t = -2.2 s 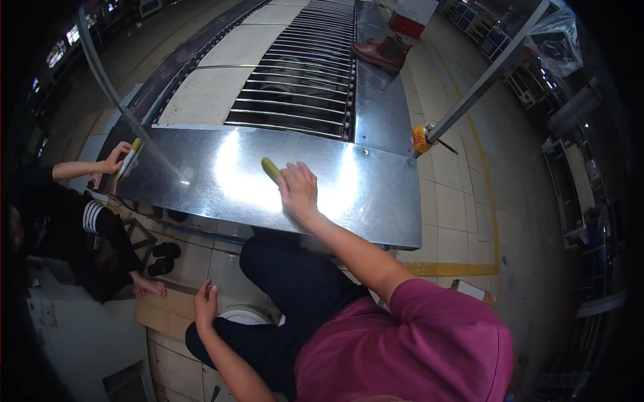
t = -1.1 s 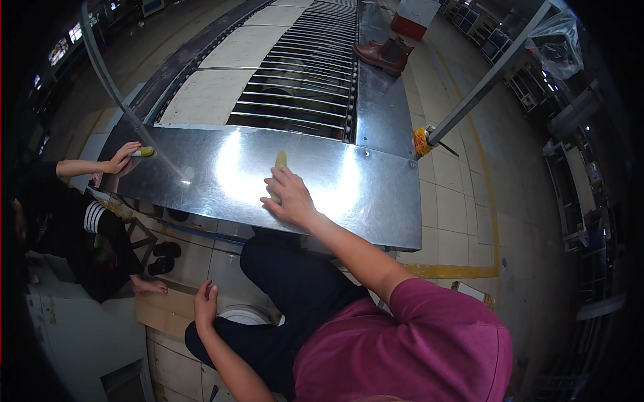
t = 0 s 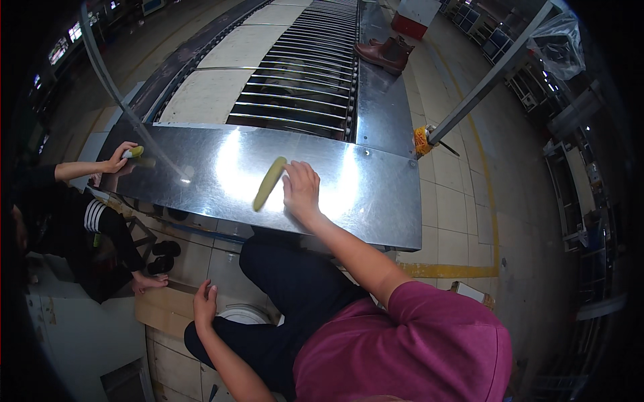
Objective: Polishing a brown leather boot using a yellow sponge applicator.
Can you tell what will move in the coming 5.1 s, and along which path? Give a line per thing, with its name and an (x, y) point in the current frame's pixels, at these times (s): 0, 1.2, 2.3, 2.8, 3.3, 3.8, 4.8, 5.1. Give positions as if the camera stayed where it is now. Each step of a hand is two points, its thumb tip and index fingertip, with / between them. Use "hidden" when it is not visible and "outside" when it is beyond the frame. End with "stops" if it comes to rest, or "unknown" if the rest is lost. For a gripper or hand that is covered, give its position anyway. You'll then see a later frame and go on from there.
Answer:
yellow-green stick applicator: (269, 183) (272, 178) (275, 187) (278, 173) (273, 181) (259, 184) (273, 167) (276, 172)
right hand: (286, 179)/(286, 164) (278, 188)/(271, 173) (267, 199)/(266, 184) (277, 188)/(274, 180) (278, 187)/(275, 175) (269, 191)/(260, 183) (272, 175)/(275, 177) (270, 177)/(274, 178)

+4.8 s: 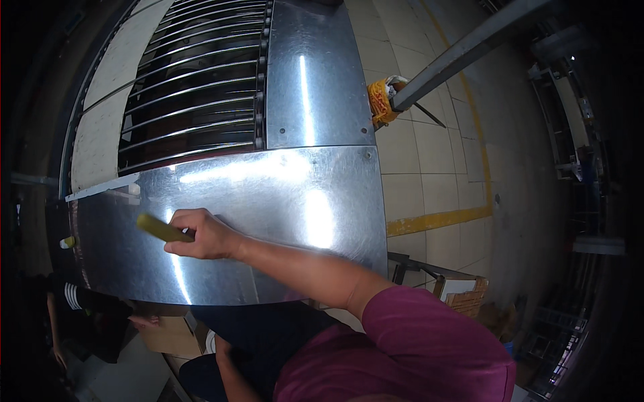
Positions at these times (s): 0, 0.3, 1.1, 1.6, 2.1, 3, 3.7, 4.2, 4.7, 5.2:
yellow-green stick applicator: (169, 233) (176, 237) (181, 239) (188, 224) (214, 200) (220, 331) (233, 323) (237, 333) stops
left hand: (237, 326)/(229, 315) (236, 324)/(228, 315) (239, 320)/(233, 313) (240, 317)/(235, 311) (216, 329)/(209, 323) outside outside outside outside outside
right hand: (171, 250)/(179, 242) (170, 252)/(177, 246) (168, 245)/(180, 245) (171, 236)/(171, 230) (196, 221)/(190, 206) (219, 346)/(215, 332) (239, 327)/(235, 320) (245, 349)/(246, 329) (237, 342)/(237, 328) (241, 344)/(237, 332)

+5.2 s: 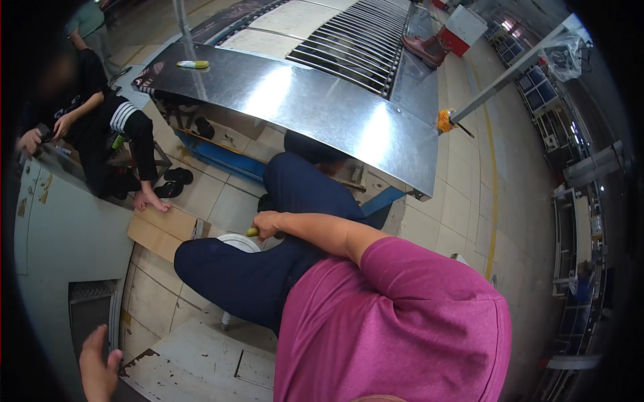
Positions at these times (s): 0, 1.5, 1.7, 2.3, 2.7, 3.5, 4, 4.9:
yellow-green stick applicator: (258, 231) (260, 218) (261, 220) (260, 224) (263, 227) (256, 235) (255, 229) hidden
left hand: (106, 348)/(93, 319) (127, 344)/(112, 325) (134, 357)/(120, 337) (114, 347)/(99, 322) (111, 353)/(93, 328) (114, 354)/(98, 329) (116, 357)/(101, 331) (119, 362)/(102, 336)
right hand: (257, 244)/(259, 234) (260, 233)/(263, 227) (261, 235)/(263, 229) (258, 234)/(263, 227) (260, 236)/(263, 229) (253, 240)/(258, 238) (249, 232)/(254, 232) (254, 222)/(260, 225)

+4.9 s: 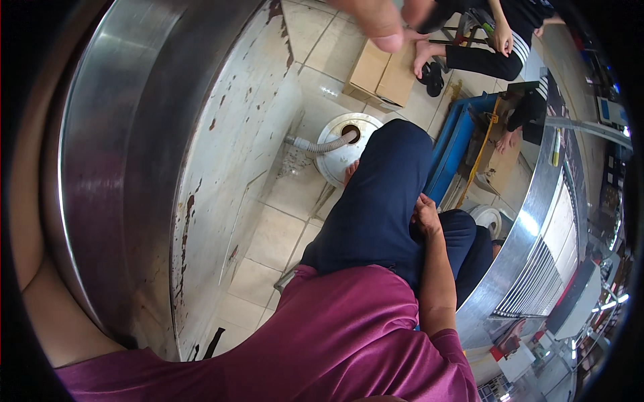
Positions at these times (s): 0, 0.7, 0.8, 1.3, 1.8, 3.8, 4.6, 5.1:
yellow-green stick applicator: hidden hidden hidden hidden hidden (456, 158) outside hidden
left hand: (350, 36)/(382, 0) (380, 41)/(392, 10) (381, 48)/(394, 14) (387, 51)/(404, 21) (445, 56)/(467, 38) (358, 14)/outside outside unknown
right hand: (412, 193)/(408, 198) (408, 186)/(400, 194) (409, 184)/(401, 192) (403, 185)/(399, 184) (426, 201)/(426, 195) (455, 175)/(451, 170) (493, 49)/(463, 17) (345, 108)/(351, 104)

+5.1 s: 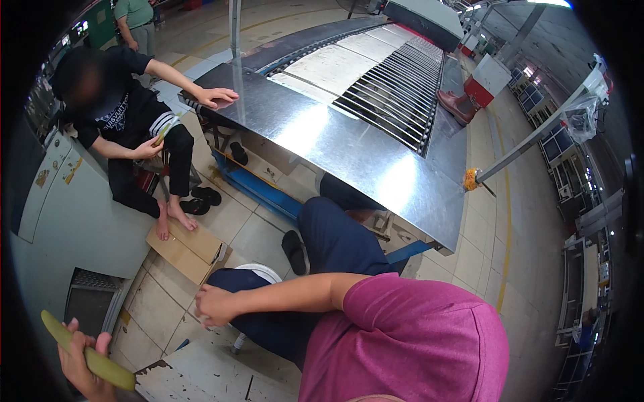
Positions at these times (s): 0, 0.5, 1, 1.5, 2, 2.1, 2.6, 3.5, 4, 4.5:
yellow-green stick applicator: (87, 355) (87, 356) (98, 365) outside outside (163, 394) (204, 401) stops
left hand: (89, 339)/(78, 325) (85, 336)/(70, 320) (115, 340)/(83, 322) (183, 395)/(164, 395) (207, 393)/outside (204, 394)/(177, 399) (227, 399)/(194, 391) (226, 398)/(197, 396) (223, 394)/(196, 393) (223, 393)/(198, 392)
right hand: (200, 324)/(199, 316) (212, 321)/(215, 312) (214, 321)/(216, 312) (215, 318)/(214, 310) stops

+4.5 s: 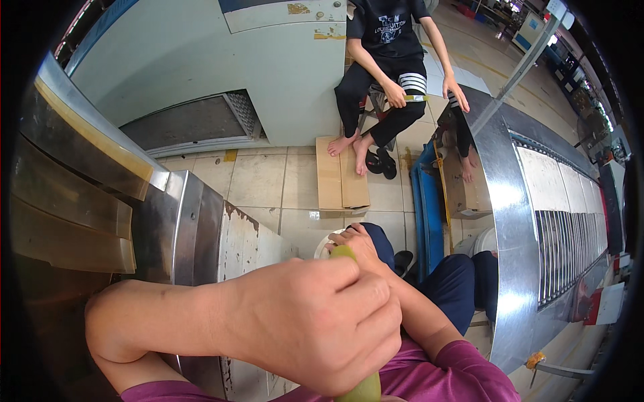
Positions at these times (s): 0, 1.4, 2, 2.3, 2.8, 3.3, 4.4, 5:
yellow-green stick applicator: (352, 324) (354, 318) (356, 323) (354, 319) (361, 318) (354, 313) (344, 314) (350, 306)
left hand: (380, 333)/(373, 317) (379, 332)/(372, 314) (380, 339)/(380, 318) (383, 335)/(383, 313) (374, 334)/(373, 313) (379, 314)/(375, 304) (364, 335)/(373, 319) (369, 349)/(371, 324)

